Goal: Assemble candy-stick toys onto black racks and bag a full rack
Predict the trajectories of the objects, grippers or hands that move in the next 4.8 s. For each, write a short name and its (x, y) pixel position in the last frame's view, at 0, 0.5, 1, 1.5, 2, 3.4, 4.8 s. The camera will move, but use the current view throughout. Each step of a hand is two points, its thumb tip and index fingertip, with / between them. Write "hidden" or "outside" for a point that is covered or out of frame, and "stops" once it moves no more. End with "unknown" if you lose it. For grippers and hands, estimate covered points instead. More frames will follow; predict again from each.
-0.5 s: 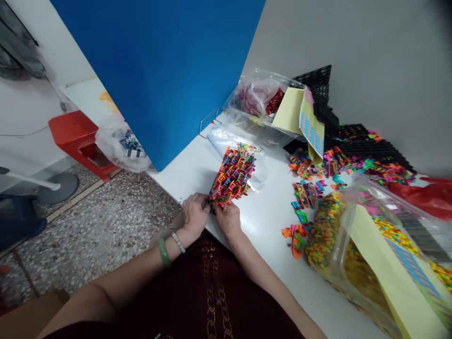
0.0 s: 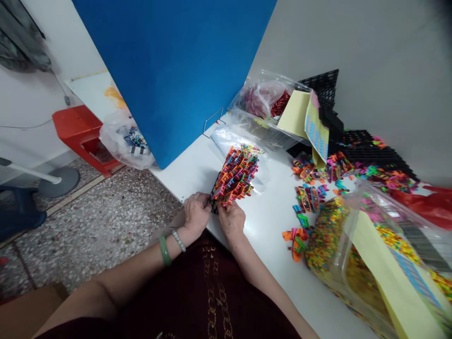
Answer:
black rack of colorful toys: (234, 179) (233, 177) (233, 174) (219, 172) (212, 162) (216, 161) (216, 161)
orange skateboard toy with green figure: (298, 248) (298, 248) (298, 248) (298, 248) (298, 248) (262, 218) (253, 218)
small clear candy stick: hidden hidden hidden hidden (253, 179) (291, 228) (258, 232)
left hand: (207, 203)/(210, 198) (207, 203)/(210, 199) (206, 203)/(208, 199) (197, 184)/(192, 189) (195, 185)/(189, 192) (260, 219)/(261, 219) (256, 218)/(248, 213)
right hand: (219, 202)/(218, 203) (216, 201)/(214, 204) (215, 203)/(212, 205) (262, 160)/(259, 156) (261, 186)/(258, 184) (288, 227)/(285, 225) (256, 236)/(252, 230)

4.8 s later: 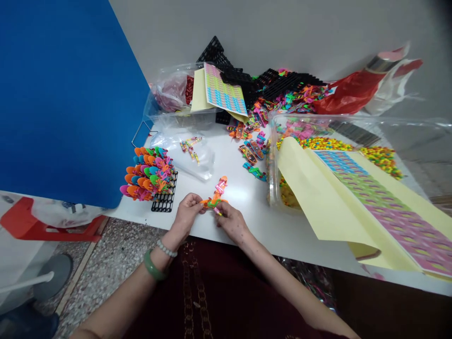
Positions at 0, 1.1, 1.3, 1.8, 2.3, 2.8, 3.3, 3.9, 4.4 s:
orange skateboard toy with green figure: (211, 202) (209, 222) (211, 223) (207, 221) (205, 218) (205, 214) stops
small clear candy stick: (218, 212) hidden hidden (229, 207) (229, 207) (229, 207) hidden hidden hidden
left hand: (206, 203)/(201, 202) (203, 205)/(200, 202) (205, 206)/(202, 203) (202, 208)/(199, 209) (202, 213)/(202, 212) (201, 210)/(200, 210) (200, 206)/(199, 206) (200, 207)/(199, 208) (202, 205)/(203, 206)
right hand: (219, 216)/(214, 213) (208, 209)/(205, 212) (208, 210)/(206, 213) (208, 214)/(204, 216) (207, 213)/(204, 210) (208, 210)/(203, 207) (207, 210)/(204, 207) stops

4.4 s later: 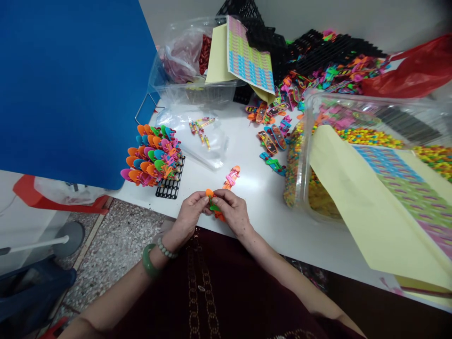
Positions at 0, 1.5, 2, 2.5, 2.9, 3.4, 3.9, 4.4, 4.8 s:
black rack of colorful toys: (153, 159) (153, 159) (153, 159) (153, 159) (153, 159) (153, 159) (172, 174) (179, 175) (177, 173)
orange skateboard toy with green figure: (214, 204) (203, 196) (200, 194) (199, 194) (198, 195) (197, 192) (185, 195) (197, 193) (186, 196)
small clear candy stick: hidden (221, 201) (217, 204) (215, 205) (214, 205) (207, 207) hidden hidden hidden
left hand: (211, 197)/(212, 197) (210, 198)/(208, 196) (209, 195)/(207, 196) (209, 197)/(207, 196) (208, 196)/(206, 197) (166, 200)/(166, 204) (175, 204)/(174, 199) (175, 206)/(175, 202) (171, 208)/(172, 203)
right hand: (215, 199)/(212, 198) (226, 201)/(226, 203) (221, 207)/(216, 208) (219, 207)/(215, 209) (215, 207)/(214, 209) (206, 210)/(206, 210) (179, 204)/(179, 205) (185, 201)/(189, 204) (184, 204)/(180, 202)

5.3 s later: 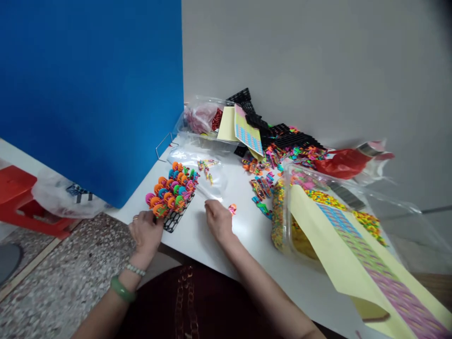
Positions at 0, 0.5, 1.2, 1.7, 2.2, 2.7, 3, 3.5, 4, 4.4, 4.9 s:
orange skateboard toy with pink figure: (232, 209) (232, 209) (219, 219) (222, 223) (210, 224) (202, 218) (203, 220) (202, 222) (202, 222) (199, 226) (190, 213)
small clear candy stick: hidden (219, 178) (238, 209) (232, 212) (223, 215) (215, 234) (217, 234) (218, 234) (215, 233) (210, 241) (186, 233)
left hand: (160, 217)/(155, 218) (158, 223)/(156, 225) (214, 227)/(214, 227) (222, 226)/(216, 220) (216, 227)/(213, 226) (208, 218)/(206, 217) (209, 220)/(206, 219) (208, 222)/(207, 222) (211, 223)/(206, 221) (207, 231)/(202, 231) (159, 220)/(160, 217)
right hand: (207, 206)/(202, 204) (223, 183)/(221, 182) (235, 213)/(236, 215) (230, 215)/(234, 216) (224, 219)/(223, 217) (217, 237)/(213, 237) (218, 236)/(215, 236) (219, 235)/(217, 237) (216, 235)/(214, 237) (209, 245)/(208, 246) (184, 233)/(186, 231)

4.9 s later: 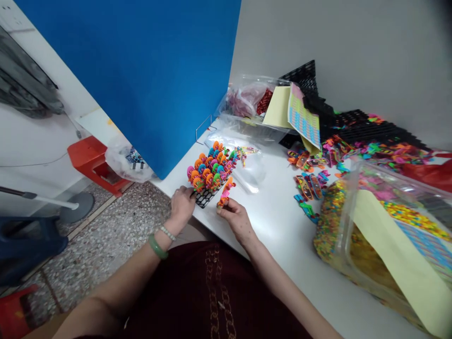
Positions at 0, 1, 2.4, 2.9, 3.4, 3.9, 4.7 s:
black rack of colorful toys: (210, 172) (224, 185) (204, 169) stops
orange skateboard toy with pink figure: (226, 193) (236, 202) hidden hidden hidden hidden hidden
blue skateboard toy with green figure: (307, 208) (307, 208) (307, 208) (307, 208) (307, 208) (254, 210) (246, 218)
orange skateboard toy with printed underside: hidden hidden hidden (300, 182) (265, 200) stops
small clear candy stick: hidden hidden hidden (288, 191) (282, 204) (276, 220) (257, 212)
left hand: (194, 194)/(194, 192) (209, 212)/(208, 205) (204, 206)/(201, 211) (221, 209)/(214, 216) (232, 213)/(231, 217) (250, 212)/(251, 211) (260, 236)/(253, 230)
right hand: (218, 210)/(220, 208) (227, 210)/(225, 212) (243, 157)/(243, 156) (293, 191)/(290, 193) (275, 211)/(271, 208) (277, 223)/(272, 218) (253, 216)/(254, 216)

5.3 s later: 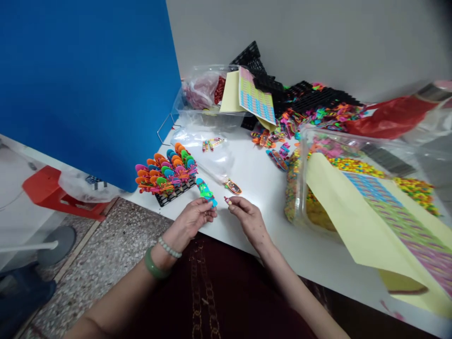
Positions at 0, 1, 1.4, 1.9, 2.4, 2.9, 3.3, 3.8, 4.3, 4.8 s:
black rack of colorful toys: (167, 174) (167, 174) (167, 174) (167, 174) (167, 174) (167, 174) (180, 177) (191, 177) (189, 176) (186, 176)
blue skateboard toy with green figure: (206, 192) (209, 189) (209, 191) (208, 196) (210, 199) (212, 201) (225, 194) (222, 189) (208, 197) (197, 184)
small clear candy stick: (228, 202) (223, 209) (222, 208) (225, 210) (225, 214) (221, 216) (211, 216) (201, 201) hidden hidden
left hand: (217, 203)/(213, 203) (223, 201)/(217, 207) (221, 202)/(217, 205) (221, 199)/(217, 203) (224, 204)/(220, 208) (169, 209)/(170, 211) (177, 201)/(170, 200) (187, 206)/(182, 200) (186, 205)/(182, 201) (184, 203)/(180, 203)
right hand: (230, 206)/(227, 204) (223, 209)/(222, 212) (221, 212)/(220, 205) (223, 214)/(221, 209) (224, 217)/(224, 216) (217, 217)/(218, 217) (208, 212)/(212, 210) (201, 200)/(202, 200) (196, 203)/(196, 203) (198, 202)/(194, 204)

